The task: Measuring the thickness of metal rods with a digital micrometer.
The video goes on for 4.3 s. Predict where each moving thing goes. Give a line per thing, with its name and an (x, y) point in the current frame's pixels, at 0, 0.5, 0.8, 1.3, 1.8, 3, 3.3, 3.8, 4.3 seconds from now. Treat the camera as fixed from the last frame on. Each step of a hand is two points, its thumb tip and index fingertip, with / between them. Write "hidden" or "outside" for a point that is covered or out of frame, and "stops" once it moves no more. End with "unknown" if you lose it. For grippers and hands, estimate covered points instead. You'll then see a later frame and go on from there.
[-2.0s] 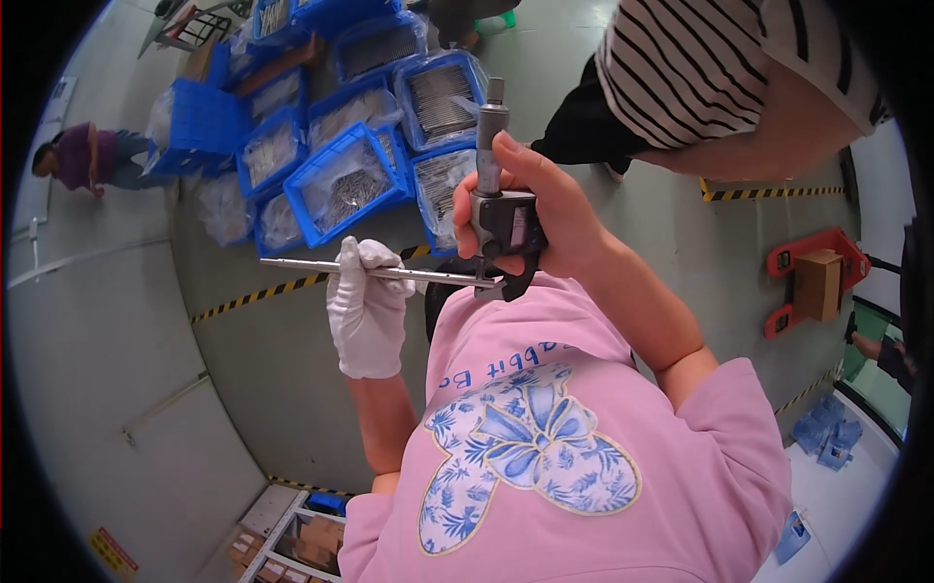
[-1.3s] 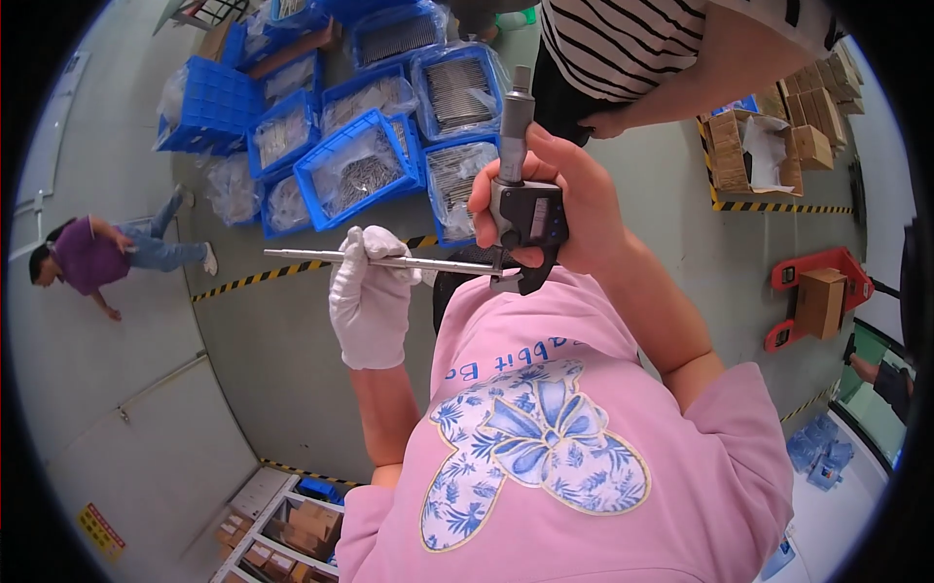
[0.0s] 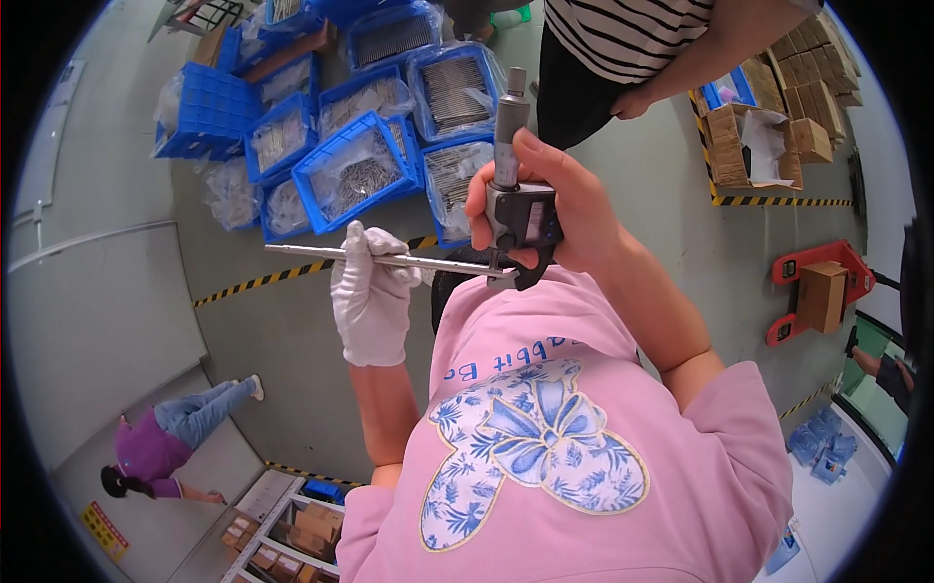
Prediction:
digital micrometer: (517, 206) (518, 204) (518, 205) (515, 203) (522, 207) (495, 226) (514, 183) stops
long metal rod: (387, 258) (387, 260) (389, 262) (387, 261) (386, 261) (454, 202) hidden hidden hidden
left hand: (345, 239)/(373, 244) (342, 239)/(371, 242) (347, 240)/(373, 241) (340, 239)/(370, 244) (341, 239)/(371, 244) (462, 198)/(459, 200) (467, 203)/(465, 204) (469, 199)/(467, 197) (449, 190)/(443, 178)
right hand: (528, 125)/(476, 207) (539, 116)/(479, 189) (526, 122)/(476, 201) (529, 120)/(471, 204) (533, 122)/(479, 203) (503, 209)/(490, 224) (524, 167)/(503, 175) (516, 164)/(496, 173) (520, 164)/(504, 174)

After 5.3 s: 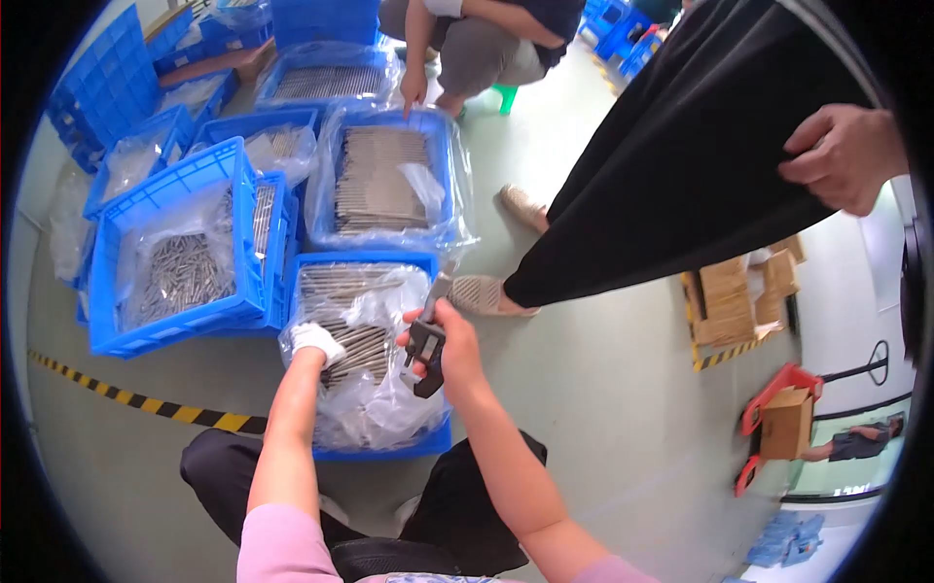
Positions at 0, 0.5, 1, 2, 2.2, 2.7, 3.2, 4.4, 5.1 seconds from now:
digital micrometer: (428, 338) (420, 340) (414, 347) (405, 312) (383, 333) (378, 357) (384, 341) (399, 345) (392, 344)
long metal rod: hidden hidden hidden (343, 333) (281, 314) (203, 292) (260, 343) (312, 367) (316, 370)
left hand: (342, 345)/(325, 336) (372, 324)/(370, 325) (358, 327)/(358, 321) (350, 339)/(339, 341) (291, 315)/(285, 344) (230, 268)/(245, 282) (271, 322)/(291, 348) (340, 359)/(349, 369) (335, 361)/(343, 367)
right hand: (445, 301)/(410, 320) (432, 300)/(404, 320) (423, 306)/(397, 325) (413, 272)/(378, 293) (392, 284)/(355, 321) (378, 315)/(360, 350) (422, 275)/(357, 325) (446, 281)/(370, 321) (435, 280)/(365, 325)

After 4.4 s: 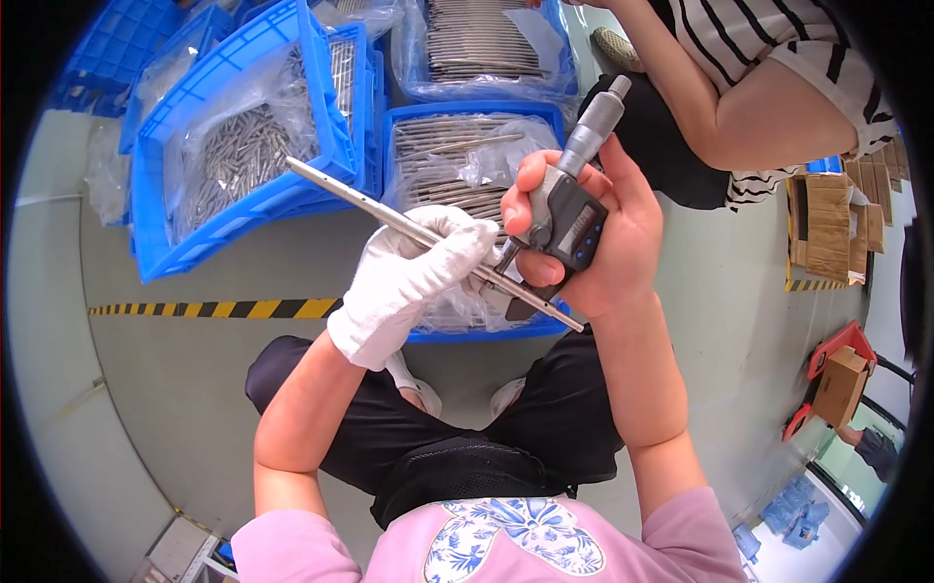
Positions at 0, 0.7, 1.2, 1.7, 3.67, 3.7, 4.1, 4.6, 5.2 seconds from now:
digital micrometer: (566, 211) (557, 210) (559, 210) (553, 211) (555, 206) (555, 206) (559, 198) (548, 186) (544, 180)
long metal rod: (435, 243) (439, 247) (428, 243) (429, 243) (416, 233) (416, 232) (411, 220) (416, 203) (440, 204)
left hand: (480, 230)/(487, 243) (468, 232)/(476, 240) (461, 229)/(472, 235) (455, 227)/(463, 236) (457, 232)/(451, 234) (456, 229)/(450, 235) (458, 222)/(452, 220) (382, 148)/(413, 190) (423, 159)/(452, 194)
right hand: (624, 132)/(531, 176) (613, 129)/(522, 181) (616, 130)/(525, 180) (608, 129)/(512, 178) (602, 124)/(513, 179) (601, 124)/(512, 178) (604, 125)/(522, 170) (586, 113)/(513, 163) (580, 114)/(509, 147)

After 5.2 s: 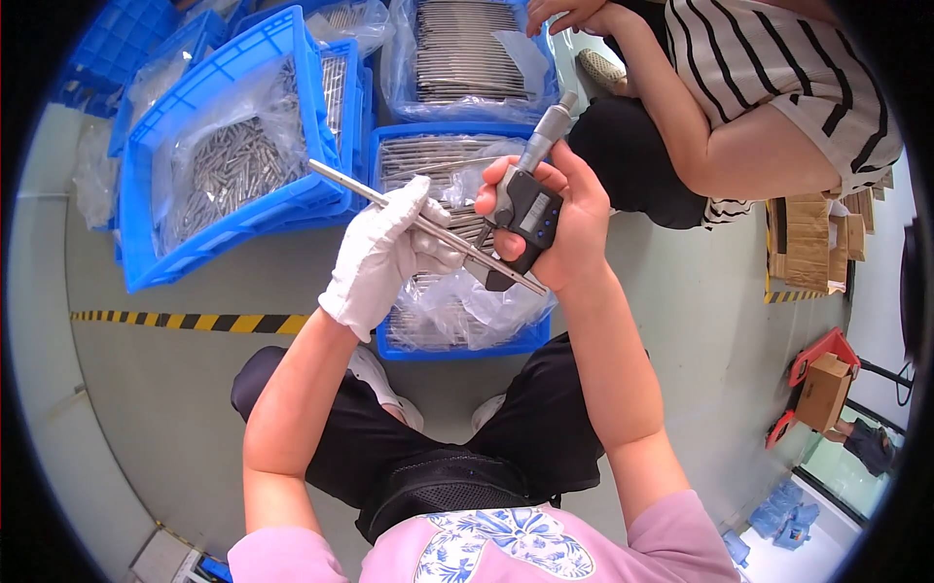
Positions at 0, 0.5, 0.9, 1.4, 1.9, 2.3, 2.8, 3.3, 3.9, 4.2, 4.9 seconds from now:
digital micrometer: (528, 204) (530, 205) (526, 205) (510, 201) (501, 199) (500, 203) (499, 206) (492, 207) (509, 243) (525, 248) (540, 229)
long metal rod: (428, 226) (429, 229) (434, 231) (436, 226) (425, 228) (412, 233) (411, 238) (397, 239) (367, 263) (359, 263) (419, 261)
left hand: (412, 182)/(439, 216) (417, 187)/(440, 217) (430, 195)/(444, 215) (434, 199)/(448, 218) (428, 204)/(439, 215) (415, 206)/(428, 222) (418, 222)/(428, 225) (407, 221)/(417, 226) (376, 244)/(389, 251) (377, 250)/(387, 259) (432, 254)/(433, 246)
right hand: (565, 140)/(496, 172) (566, 135)/(499, 177) (559, 138)/(497, 177) (537, 140)/(482, 176) (524, 146)/(473, 176) (522, 149)/(468, 179) (525, 142)/(471, 182) (518, 146)/(457, 184) (529, 183)/(474, 223) (545, 186)/(492, 230) (553, 168)/(510, 211)

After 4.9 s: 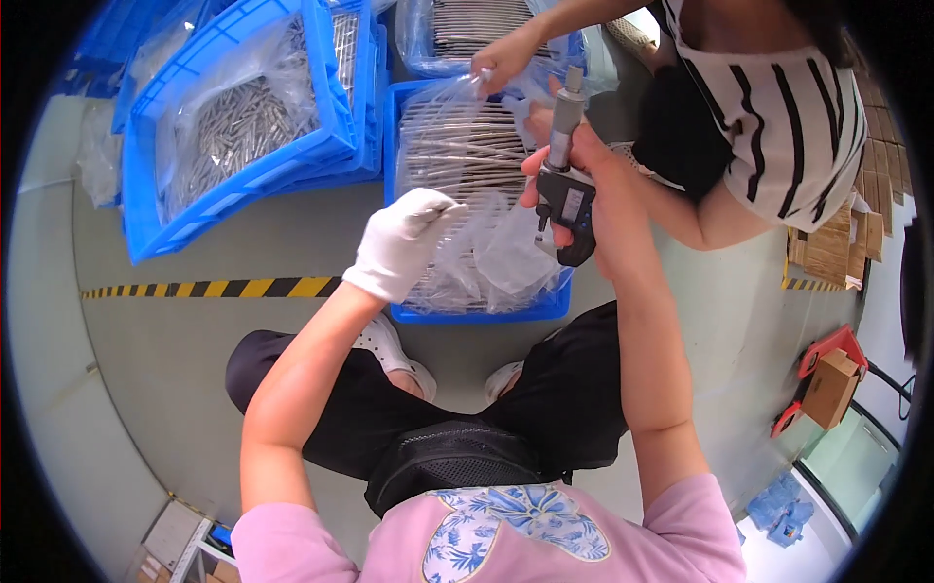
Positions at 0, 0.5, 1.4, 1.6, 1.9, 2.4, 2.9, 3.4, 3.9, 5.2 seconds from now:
digital micrometer: (565, 189) (595, 212) (605, 205) (607, 204) (609, 206) (602, 198) (587, 159) (575, 176) (534, 202) (545, 209)
long metal rod: (432, 222) (465, 228) hidden hidden hidden hidden hidden hidden hidden hidden
long metal rod: hidden hidden hidden hidden hidden hidden (444, 212) (348, 223) (409, 256) (422, 264)
left hand: (446, 214)/(447, 206) (462, 228)/(459, 228) (463, 184)/(456, 177) (485, 182)/(470, 175) (464, 177)/(454, 178) (478, 184)/(478, 183) (443, 239)/(442, 231) (343, 158)/(379, 211) (425, 191)/(456, 253) (444, 216)/(464, 240)
right hand: (580, 125)/(532, 170) (611, 156)/(567, 194) (624, 149)/(573, 183) (628, 150)/(579, 182) (635, 148)/(583, 182) (620, 140)/(571, 175) (611, 100)/(556, 132) (612, 108)/(535, 147) (571, 119)/(495, 172) (587, 124)/(503, 183)

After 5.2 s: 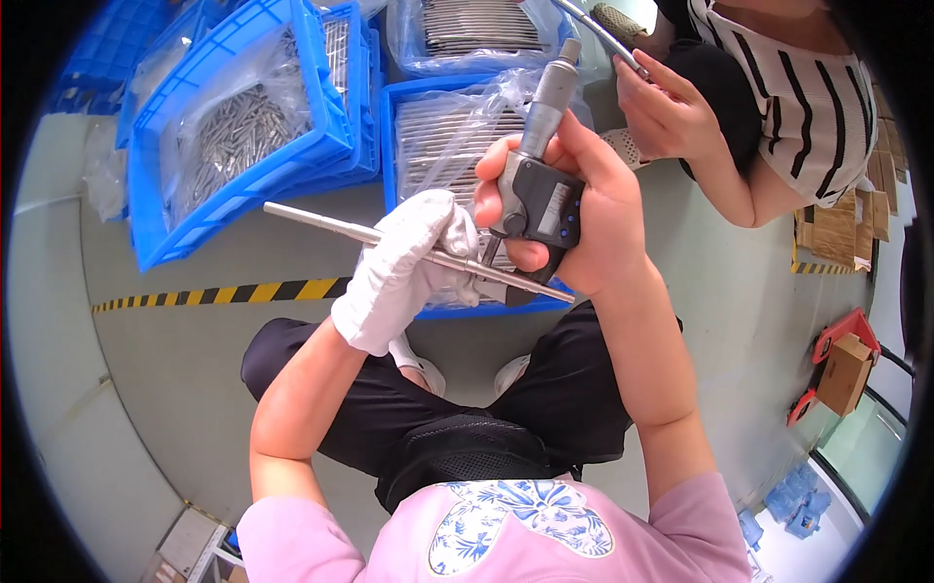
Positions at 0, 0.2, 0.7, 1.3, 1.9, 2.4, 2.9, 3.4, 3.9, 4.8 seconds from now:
digital micrometer: (539, 191) (538, 189) (537, 191) (541, 188) (537, 187) (535, 189) (539, 185) (501, 174) (493, 175) (510, 180)
long metal rod: (420, 252) (420, 249) (425, 251) (415, 244) (414, 245) (421, 245) (434, 239) (423, 220) (416, 219) (398, 226)
left hand: (439, 203)/(462, 228) (437, 201)/(457, 230) (439, 207)/(471, 211) (432, 205)/(452, 230) (427, 206)/(447, 228) (448, 199)/(470, 216) (464, 195)/(484, 212) (422, 166)/(438, 196) (419, 177)/(437, 202) (404, 176)/(426, 216)
right hand: (576, 104)/(494, 166) (580, 100)/(491, 167) (568, 99)/(483, 174) (576, 96)/(493, 172) (566, 99)/(485, 171) (572, 107)/(493, 160) (575, 104)/(502, 162) (526, 96)/(463, 153) (516, 95)/(461, 156) (537, 93)/(476, 160)

